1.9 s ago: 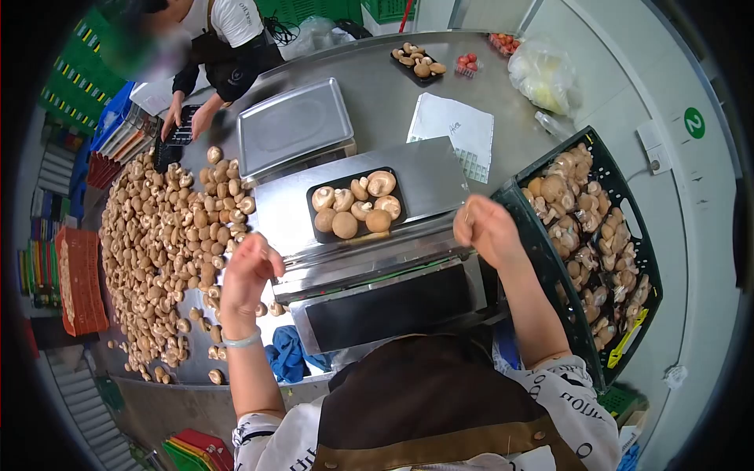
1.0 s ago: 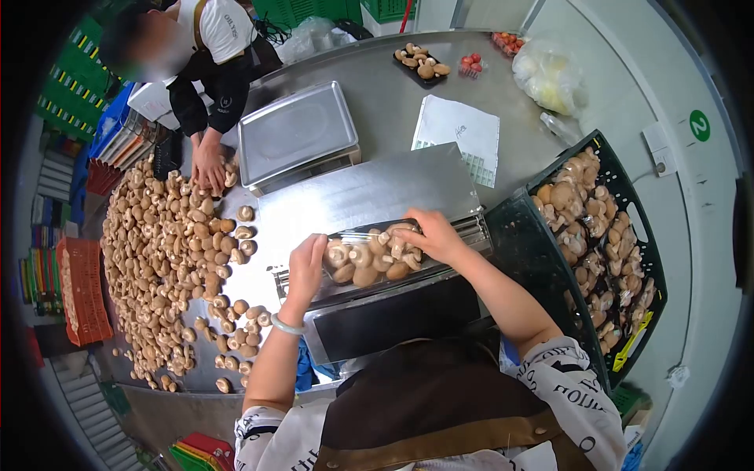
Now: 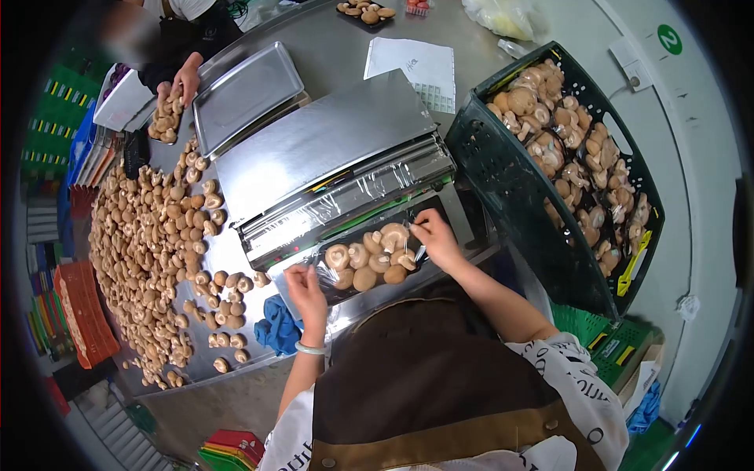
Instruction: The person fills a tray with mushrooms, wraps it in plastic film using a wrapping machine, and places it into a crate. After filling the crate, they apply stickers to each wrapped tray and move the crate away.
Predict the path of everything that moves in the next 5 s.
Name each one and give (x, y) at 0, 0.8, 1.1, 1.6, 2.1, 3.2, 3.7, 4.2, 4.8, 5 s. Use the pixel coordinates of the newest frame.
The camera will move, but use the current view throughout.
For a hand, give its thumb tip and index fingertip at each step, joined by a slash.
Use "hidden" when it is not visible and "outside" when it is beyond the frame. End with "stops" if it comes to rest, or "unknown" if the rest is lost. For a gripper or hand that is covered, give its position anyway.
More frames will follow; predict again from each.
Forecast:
black tray of mushrooms: (369, 260) (453, 313) (491, 347) (603, 183) (553, 158) (555, 148) stops
black tray of mushrooms: (166, 118) (166, 118) (166, 118) (166, 118) (166, 118) (262, 128) (288, 148) (300, 150) stops
clear plastic wrapping film: (348, 206) (348, 206) (348, 206) (348, 206) (348, 206) (348, 206) (348, 206) (348, 206) (324, 201) (282, 148)
left hand: (311, 269)/(306, 271) (450, 291)/(448, 250) (504, 335)/(522, 300) (533, 154)/(543, 134) (536, 125)/(543, 100) (268, 123)/(253, 111) (284, 142)/(278, 130) (206, 173)/(220, 168) (235, 228)/(238, 240) (158, 182)/(167, 181)
right hand: (412, 226)/(418, 220) (482, 295)/(465, 312) (487, 299)/(476, 287) (638, 184)/(626, 175) (580, 151)/(569, 151) (518, 147)/(522, 131) (298, 115)/(305, 104) (388, 133)/(393, 118) (406, 164)/(415, 173) (397, 67)/(393, 80)

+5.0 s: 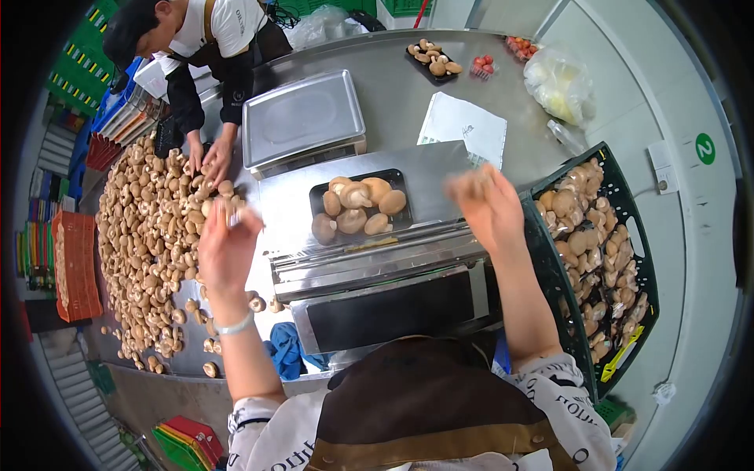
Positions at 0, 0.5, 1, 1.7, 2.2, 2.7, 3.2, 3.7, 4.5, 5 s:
black tray of mushrooms: (359, 206) (361, 212) (375, 261) (393, 322) (427, 338) (457, 335) (485, 415) (631, 327) (602, 281) (593, 290)
clear plastic wrapping film: (359, 218) (362, 221) (375, 256) (377, 263) stops
left hand: (212, 208)/(225, 212) (323, 184)/(326, 185) (310, 233)/(315, 249) (351, 316)/(343, 313) (359, 317)/(353, 316) (452, 315)/(450, 290) (479, 414)/(494, 396) (597, 300)/(608, 292) (582, 272)/(610, 260) (312, 156)/(318, 152)
right hand: (489, 175)/(481, 186) (380, 179)/(386, 182) (415, 215)/(413, 217) (435, 296)/(442, 291) (506, 321)/(511, 320) (478, 331)/(465, 323) (498, 375)/(500, 358) (646, 330)/(643, 319) (581, 313)/(608, 289) (480, 254)/(480, 237)

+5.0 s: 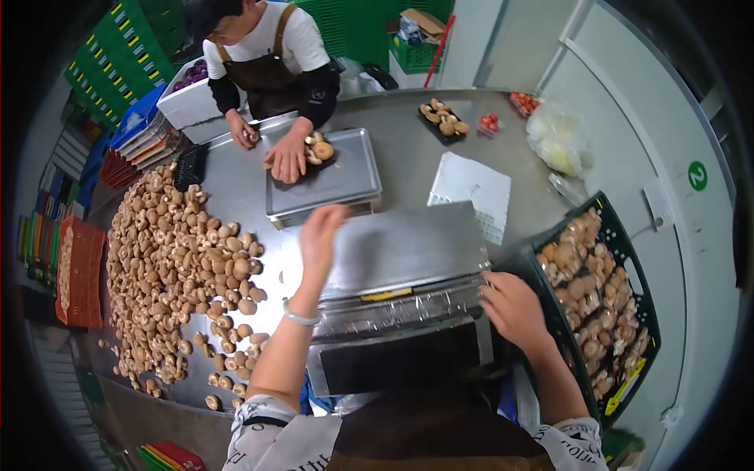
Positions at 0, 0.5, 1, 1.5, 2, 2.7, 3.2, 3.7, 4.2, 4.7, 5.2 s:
black tray of mushrooms: (302, 158) (302, 158) (311, 165) (365, 260) (368, 261) (365, 262) (365, 263) (368, 261) (374, 259) stops
left hand: (338, 214)/(343, 210) (279, 179)/(253, 168) (302, 185)/(278, 161) (348, 281)/(321, 242) (341, 255)/(332, 230) (341, 260)/(343, 240) (350, 296)/(346, 241) (357, 289)/(349, 240) (361, 277)/(344, 239) (368, 267)/(353, 236) (295, 286)/(292, 284)
right hand: (486, 304)/(486, 289) (335, 156)/(345, 145) (328, 156)/(334, 136) (398, 255)/(405, 233) (398, 248)/(399, 233) (391, 255)/(392, 237) (385, 285)/(384, 237) (381, 282)/(382, 233) (394, 261)/(402, 229) (404, 273)/(415, 255) (458, 283)/(467, 271)

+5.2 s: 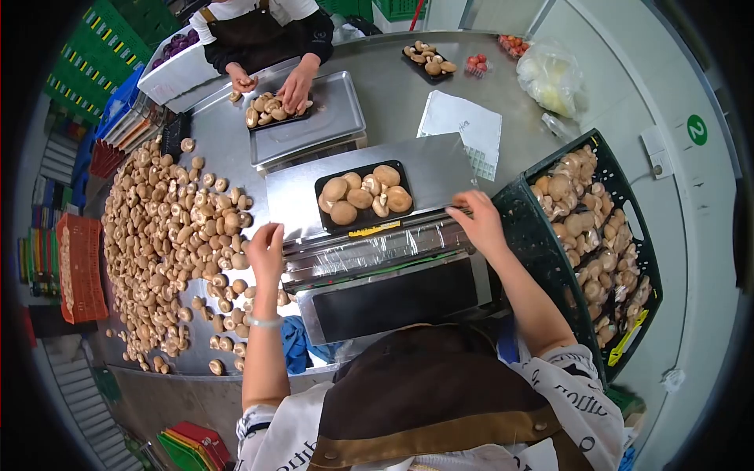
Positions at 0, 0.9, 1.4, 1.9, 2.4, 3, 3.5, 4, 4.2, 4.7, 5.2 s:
black tray of mushrooms: (363, 197) (363, 197) (373, 226) (394, 298) (395, 302) (421, 318) (474, 411) (590, 352) (622, 333) (591, 310) (605, 302)
clear plastic wrapping film: (377, 250) (357, 181) (374, 230) (385, 267) (389, 241) stops
left hand: (281, 228)/(279, 227) (292, 154)/(299, 161) (333, 206)/(335, 217) (331, 281)/(334, 293) (347, 302)/(340, 300) (386, 292)/(402, 276) (479, 393)/(493, 371) (571, 316)/(580, 307) (614, 311)/(626, 305) (604, 284)/(613, 273) (611, 284)/(624, 280)
right hand: (449, 214)/(457, 201) (404, 135)/(404, 136) (396, 194)/(400, 195) (431, 252)/(435, 257) (439, 279)/(444, 277) (470, 311)/(473, 308) (485, 393)/(474, 386) (608, 363)/(619, 337) (650, 337)/(646, 329) (612, 314)/(610, 320) (595, 328)/(622, 297)

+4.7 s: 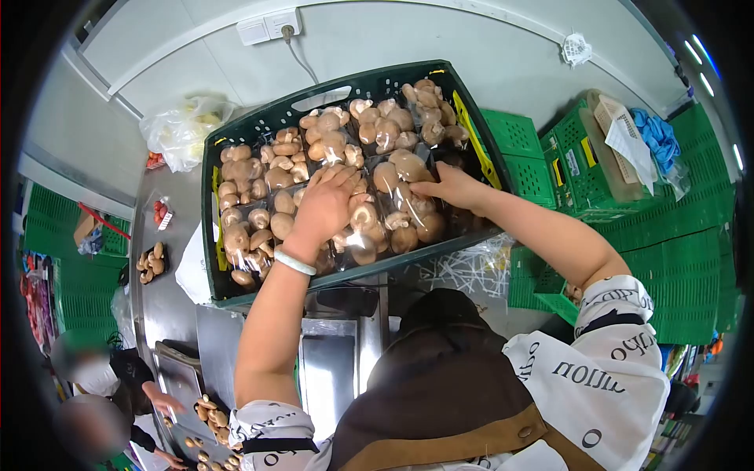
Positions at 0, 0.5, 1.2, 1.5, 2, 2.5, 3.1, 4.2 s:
black tray of mushrooms: (408, 203) (391, 197) (408, 197) stops
black tray of mushrooms: (216, 420) (216, 420) (222, 427) (231, 418) (233, 416) (234, 411) stops
single brown mushroom: hidden hidden hidden hidden (268, 412) (285, 408) (309, 402) (236, 424)
left hand: (363, 198)/(357, 174) (348, 213)/(350, 188) (222, 426)/(204, 429) (243, 423)/(214, 415) (240, 423)/(204, 413) (237, 444)/(221, 444) (278, 434)/(273, 423) (223, 437)/(215, 433)
right hand: (412, 190)/(433, 173) (421, 223)/(393, 169) (292, 426)/(273, 424) (234, 411)/(213, 403) (226, 405)/(215, 400) (329, 368)/(316, 364) (300, 392)/(292, 394) (242, 429)/(217, 428)

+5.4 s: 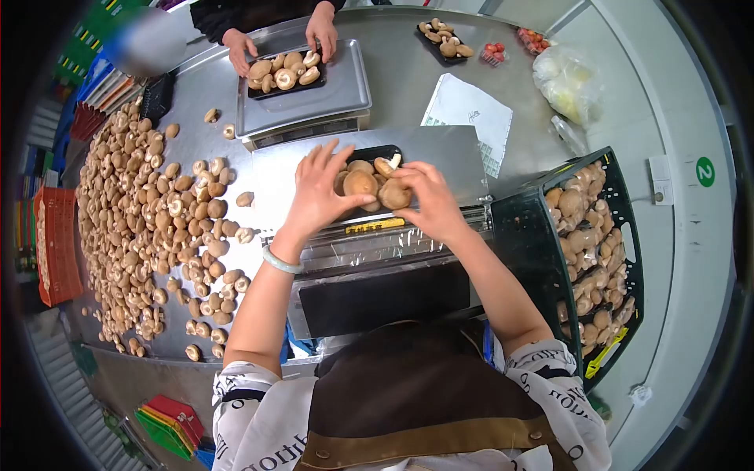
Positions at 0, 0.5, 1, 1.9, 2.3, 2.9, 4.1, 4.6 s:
black tray of mushrooms: (363, 184) (361, 185) (358, 184) (358, 184) (358, 184) (358, 184) (360, 219) (381, 277)
single brown mushroom: (359, 185) (361, 188) (360, 186) (360, 186) (360, 186) (360, 186) (364, 235) (388, 302)
clear plastic wrapping film: (379, 246) (379, 246) (374, 246) (358, 182) (359, 181) (375, 252) (359, 221) (377, 261)
left hand: (367, 195)/(349, 150) (368, 203)/(359, 161) (287, 253)/(276, 257) (309, 147)/(311, 155) (257, 161)/(262, 164) (245, 279)/(254, 282) (315, 192)/(324, 196) (310, 250)/(316, 272)
right hand: (398, 212)/(400, 179) (399, 205)/(386, 166) (451, 238)/(463, 234) (395, 141)/(400, 142) (431, 144)/(436, 139) (466, 232)/(476, 232) (384, 185)/(393, 187) (440, 230)/(435, 234)

